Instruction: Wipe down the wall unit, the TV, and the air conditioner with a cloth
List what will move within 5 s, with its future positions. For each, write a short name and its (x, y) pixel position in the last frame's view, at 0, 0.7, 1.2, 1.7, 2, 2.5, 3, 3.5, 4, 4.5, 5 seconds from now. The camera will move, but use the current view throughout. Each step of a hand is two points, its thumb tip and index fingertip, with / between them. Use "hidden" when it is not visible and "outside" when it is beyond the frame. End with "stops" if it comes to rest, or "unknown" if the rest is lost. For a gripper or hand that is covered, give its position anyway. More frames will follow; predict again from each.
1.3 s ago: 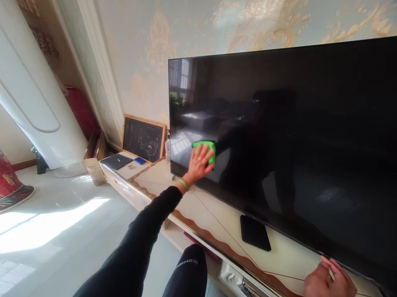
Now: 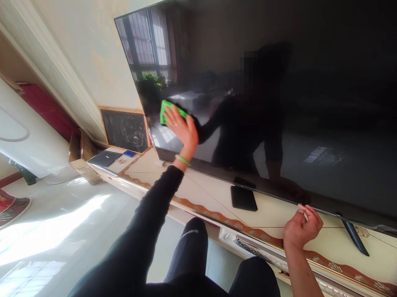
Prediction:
green cleaning cloth: (173, 114) (170, 150) (194, 164) (195, 166) (194, 164) (228, 124) (237, 176) (284, 75) (255, 183) (201, 169) (205, 177)
left hand: (188, 117)/(174, 107) (179, 151)/(169, 145) (202, 163)/(188, 160) (200, 166)/(189, 160) (205, 163)/(191, 157) (245, 143)/(237, 123) (227, 182)/(239, 184) (311, 117)/(303, 73) (244, 190)/(257, 192) (197, 178)/(202, 175) (197, 172)/(199, 172)
right hand: (301, 210)/(297, 204) (297, 212)/(297, 206) (299, 211)/(297, 205) (301, 210)/(298, 207) (302, 210)/(298, 205) (301, 209)/(298, 204) (303, 210)/(299, 205) (302, 210)/(299, 204) (303, 210)/(300, 204) (303, 210)/(299, 204) (282, 211)/(276, 203)

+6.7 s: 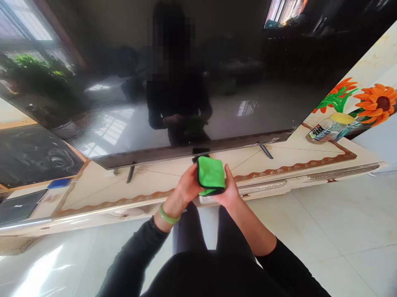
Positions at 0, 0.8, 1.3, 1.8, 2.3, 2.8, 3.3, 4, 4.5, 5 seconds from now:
green cleaning cloth: (211, 175) (162, 121) (270, 40) (261, 39) (133, 53) outside outside outside outside outside
right hand: (223, 163)/(207, 165) (166, 126)/(153, 112) (258, 45)/(285, 11) (248, 62)/(261, 20) (139, 75)/(118, 32) outside (124, 12)/outside outside outside outside

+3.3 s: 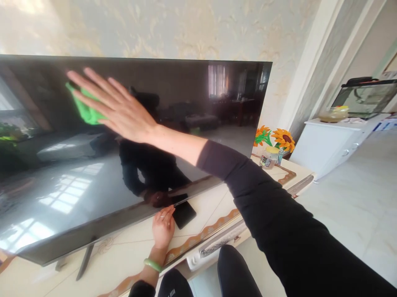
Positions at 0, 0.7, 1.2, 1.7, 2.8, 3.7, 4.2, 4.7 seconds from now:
green cleaning cloth: (87, 104) (258, 80) (221, 88) (248, 79) (154, 150) (214, 157) (236, 166) (229, 174)
right hand: (101, 114)/(76, 94) (259, 75)/(269, 67) (215, 96)/(225, 79) (244, 80)/(251, 67) (160, 154)/(147, 141) (212, 159)/(219, 150) (235, 163)/(237, 159) unknown

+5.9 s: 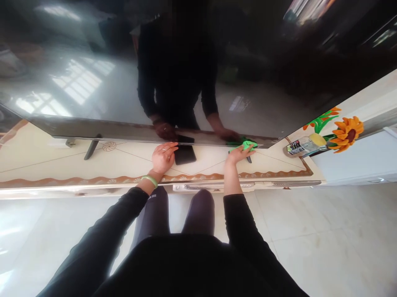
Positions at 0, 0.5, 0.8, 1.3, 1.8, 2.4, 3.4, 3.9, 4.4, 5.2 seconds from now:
green cleaning cloth: (247, 146) (192, 152) (212, 155) (184, 155) (185, 156) (178, 154) (261, 151) (248, 157) (314, 104) (167, 118)
left hand: (172, 151)/(179, 149) (170, 154)/(178, 150) (189, 175)/(190, 161) (183, 165)/(178, 146) (182, 166)/(177, 147) (180, 163)/(178, 149) (174, 161)/(170, 144) (173, 163)/(172, 146) (152, 165)/(152, 155) (154, 168)/(146, 154)
right hand: (243, 145)/(250, 139) (197, 152)/(196, 142) (211, 159)/(213, 146) (181, 159)/(186, 147) (186, 160)/(180, 152) (179, 158)/(175, 150) (264, 153)/(259, 148) (247, 158)/(249, 161) (319, 114)/(327, 91) (159, 133)/(147, 131)

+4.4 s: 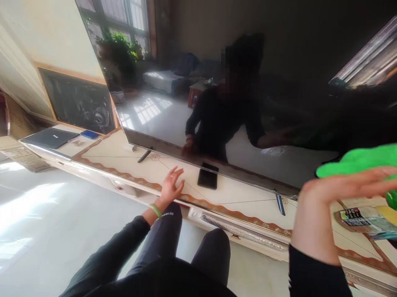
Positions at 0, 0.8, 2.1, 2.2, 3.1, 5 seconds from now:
green cleaning cloth: (366, 165) (208, 146) (107, 64) outside outside (132, 130)
left hand: (182, 180)/(184, 172) (182, 183)/(180, 170) (100, 57)/(114, 72) outside/(85, 3) (115, 9)/outside (129, 128)/(130, 134)
right hand: (375, 177)/(381, 155) (199, 155)/(190, 151) outside outside outside outside

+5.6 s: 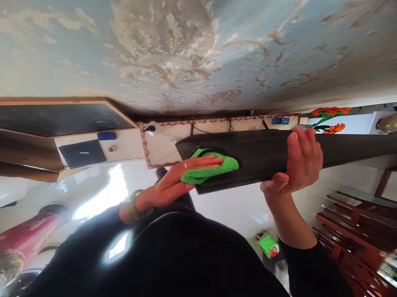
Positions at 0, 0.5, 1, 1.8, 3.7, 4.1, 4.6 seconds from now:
green cleaning cloth: (210, 166) (204, 161) (256, 162) (276, 160) hidden (258, 167) (325, 154)
left hand: (195, 185)/(223, 169) (187, 176)/(209, 167) (237, 172)/(271, 166) (267, 181)/(294, 171) unknown
right hand: (281, 177)/(281, 136) (278, 166)/(285, 137) (332, 193)/(390, 144) (345, 190)/outside (330, 193)/outside (359, 190)/outside outside

